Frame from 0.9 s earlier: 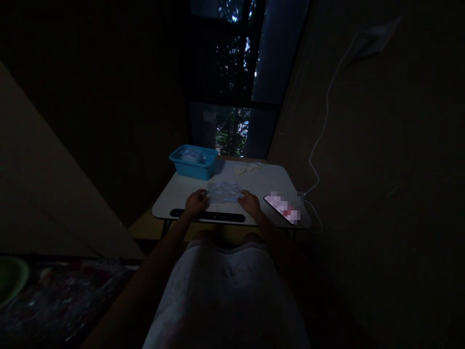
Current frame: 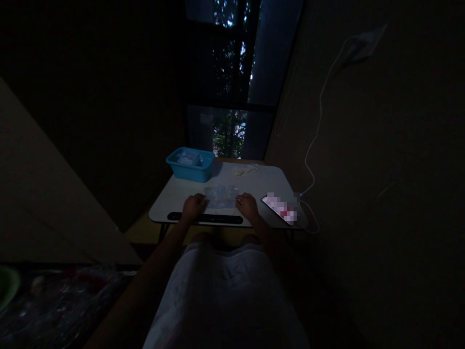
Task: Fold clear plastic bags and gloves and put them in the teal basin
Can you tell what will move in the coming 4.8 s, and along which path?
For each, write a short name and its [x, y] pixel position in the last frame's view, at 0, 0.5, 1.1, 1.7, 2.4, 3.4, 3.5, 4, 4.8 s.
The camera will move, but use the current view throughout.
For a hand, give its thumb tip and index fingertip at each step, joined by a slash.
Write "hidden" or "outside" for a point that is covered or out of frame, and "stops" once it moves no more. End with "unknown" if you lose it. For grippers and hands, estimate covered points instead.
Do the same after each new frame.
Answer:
right hand: [237, 201]/[235, 199] [235, 201]/[236, 195] [237, 200]/[237, 195] [236, 201]/[237, 196] [231, 202]/[234, 193] [238, 204]/[244, 193] [241, 204]/[245, 193] [238, 205]/[236, 197] [237, 206]/[234, 201]

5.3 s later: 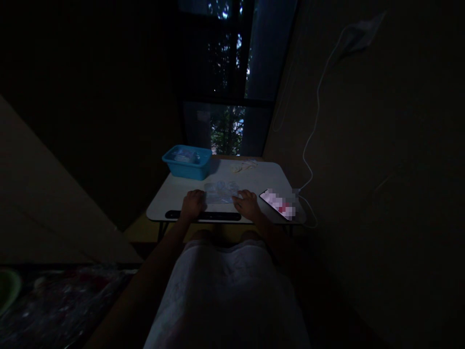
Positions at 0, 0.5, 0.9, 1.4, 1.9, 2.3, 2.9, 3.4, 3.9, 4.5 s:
left hand: [200, 201]/[204, 194] [202, 201]/[204, 194] [209, 203]/[208, 197] [209, 203]/[210, 203] [208, 202]/[209, 202] [208, 203]/[209, 200] [206, 204]/[209, 199] [204, 203]/[208, 199] [207, 188]/[208, 187] [214, 177]/[212, 180]
right hand: [235, 203]/[232, 198] [235, 203]/[233, 198] [235, 203]/[234, 196] [235, 203]/[234, 197] [238, 202]/[236, 200] [237, 201]/[236, 200] [239, 202]/[236, 201] [239, 201]/[236, 202] [238, 194]/[235, 194] [238, 181]/[238, 184]

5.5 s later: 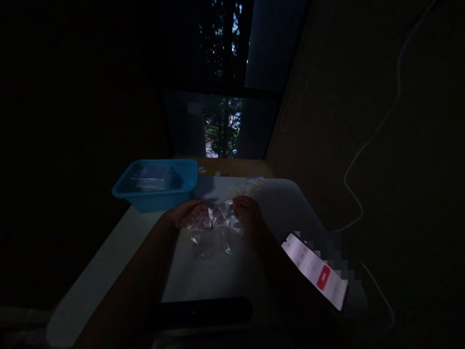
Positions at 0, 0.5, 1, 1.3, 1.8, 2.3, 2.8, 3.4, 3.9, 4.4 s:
clear plastic bag: [214, 225] [216, 217] [221, 206] [218, 214] [215, 208] [220, 211] [222, 213] [222, 209] stops
left hand: [207, 200]/[215, 208] [211, 205]/[213, 202] [211, 196]/[215, 193] [214, 202]/[217, 200] [211, 197]/[216, 192] [214, 202]/[218, 196] [213, 208]/[214, 204] [210, 204]/[209, 204] [209, 204]/[208, 204] [207, 207]/[209, 206]
right hand: [234, 205]/[233, 202] [235, 197]/[231, 197] [231, 206]/[233, 193] [233, 204]/[237, 190] [234, 201]/[232, 195] [233, 204]/[233, 210] [238, 199]/[238, 208] [240, 199]/[236, 200] [242, 202]/[238, 205] [246, 195]/[244, 188]

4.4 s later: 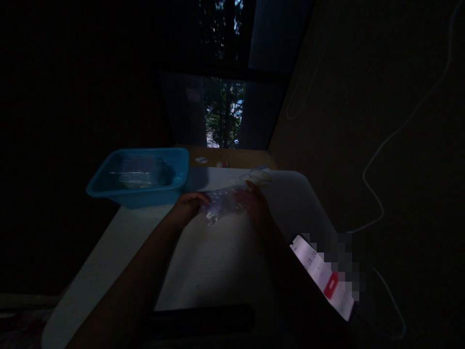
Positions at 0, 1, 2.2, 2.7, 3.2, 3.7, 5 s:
clear plastic bag: [224, 206] [222, 218] [222, 208] [223, 208] [224, 208] [225, 209] [224, 217]
left hand: [204, 204]/[206, 203] [212, 205]/[220, 208] [212, 199]/[215, 193] [209, 200]/[211, 199] [208, 196]/[211, 189] [214, 198]/[213, 202] [219, 210]/[221, 211]
right hand: [247, 191]/[245, 183] [238, 203]/[240, 183] [242, 194]/[239, 193] [241, 196]/[237, 198] [245, 192]/[239, 198] [242, 199]/[237, 200] unknown

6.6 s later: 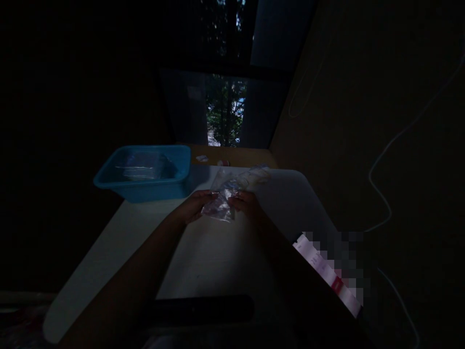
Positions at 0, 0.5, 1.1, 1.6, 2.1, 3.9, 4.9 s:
clear plastic bag: [223, 197] [223, 193] [225, 197] [224, 195] [223, 194] [231, 191] [231, 191]
smartphone with lit screen: [328, 274] [328, 274] [328, 281] [308, 253] [280, 209] stops
right hand: [228, 198]/[232, 205] [229, 197]/[232, 203] [290, 249]/[295, 214] [281, 234]/[289, 211] [257, 193]/[264, 180] [237, 189]/[234, 194] unknown

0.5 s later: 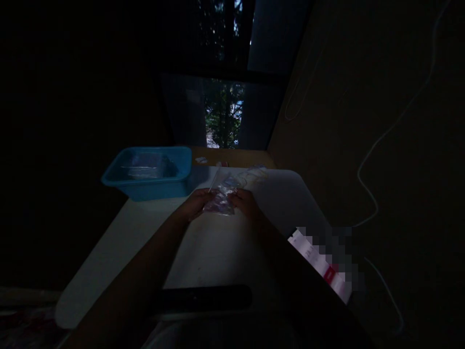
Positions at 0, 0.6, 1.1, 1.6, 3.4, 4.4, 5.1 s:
smartphone with lit screen: [320, 265] [320, 272] [302, 246] [275, 206] stops
right hand: [228, 195]/[230, 201] [286, 244]/[290, 211] [277, 230]/[284, 209] [254, 192]/[261, 179] [236, 188]/[233, 193] unknown

